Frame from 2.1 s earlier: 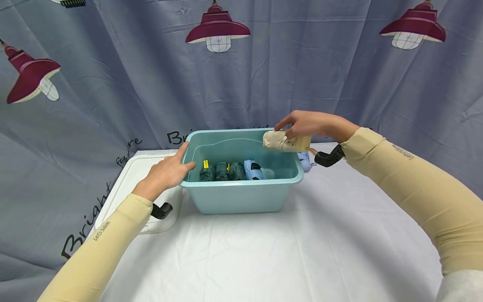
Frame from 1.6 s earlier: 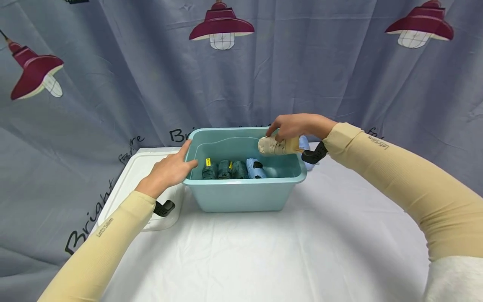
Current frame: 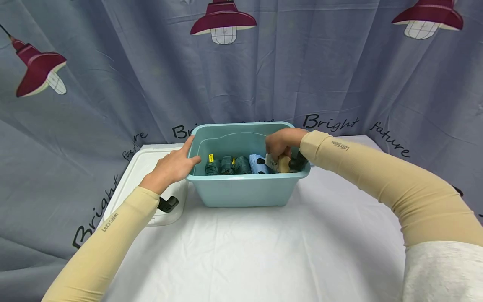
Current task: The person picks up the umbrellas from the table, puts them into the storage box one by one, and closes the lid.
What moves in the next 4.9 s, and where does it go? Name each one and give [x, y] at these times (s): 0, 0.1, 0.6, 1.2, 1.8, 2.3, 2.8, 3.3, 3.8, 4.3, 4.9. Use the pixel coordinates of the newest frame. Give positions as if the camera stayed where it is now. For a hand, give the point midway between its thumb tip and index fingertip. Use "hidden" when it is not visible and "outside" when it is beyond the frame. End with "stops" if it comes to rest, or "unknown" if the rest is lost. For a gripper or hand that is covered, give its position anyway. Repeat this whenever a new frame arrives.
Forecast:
right hand: [283, 160] [282, 158] [274, 162] [269, 147] [284, 124] [301, 116] [308, 121] [309, 128] [310, 135] [312, 140] [314, 141]

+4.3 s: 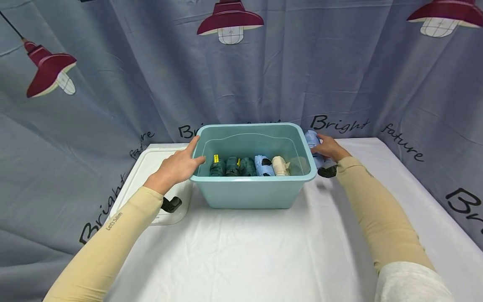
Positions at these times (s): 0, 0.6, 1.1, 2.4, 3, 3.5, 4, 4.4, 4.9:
light blue folded umbrella: [315, 147] [315, 147] [316, 147] [314, 127] [306, 126] [289, 139] [273, 147] [263, 151] [259, 155]
right hand: [320, 142] [321, 143] [323, 141] [321, 118] [311, 117] [292, 131] [273, 142] [264, 146] [264, 156]

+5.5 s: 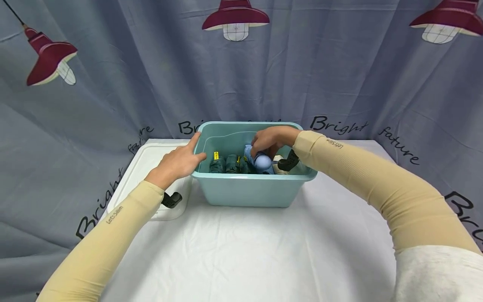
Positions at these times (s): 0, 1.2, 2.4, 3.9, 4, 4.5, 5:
left hand: [208, 142] [209, 142] [210, 143] [209, 141] [208, 141] [189, 142] [174, 155]
right hand: [256, 154] [258, 156] [294, 138] [308, 144] stops

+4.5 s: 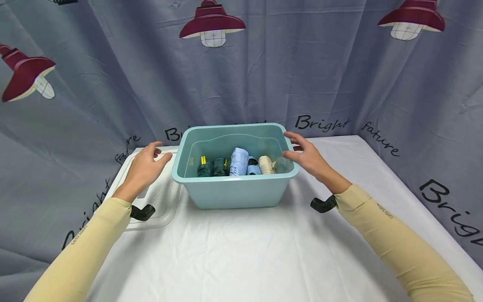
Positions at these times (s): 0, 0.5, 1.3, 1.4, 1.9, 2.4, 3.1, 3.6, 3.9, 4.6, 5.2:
white box lid with gray handle: [143, 185] [143, 185] [143, 185] [143, 185] [146, 184] [147, 184] [139, 169] [134, 148] [141, 140] [169, 132] [200, 137]
left hand: [172, 147] [159, 162] [151, 176] [152, 176] [153, 176] [154, 179] [146, 162] [142, 140] [147, 131] [175, 124] [204, 129]

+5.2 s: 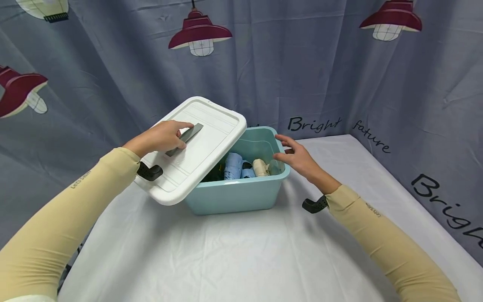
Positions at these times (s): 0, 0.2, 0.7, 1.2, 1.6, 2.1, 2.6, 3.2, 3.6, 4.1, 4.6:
white box lid with gray handle: [186, 142] [191, 143] [204, 149] [209, 150] [209, 150] [210, 149] [213, 149] [217, 147] [222, 146] [223, 148] [225, 152]
left hand: [195, 135] [201, 138] [213, 144] [219, 146] [218, 146] [202, 153] [200, 156] [195, 154] [197, 151] stops
right hand: [281, 146] [281, 146] [281, 145] [278, 144] [268, 147] [269, 149] [274, 153] [278, 156] [282, 160] [282, 167] [283, 175]

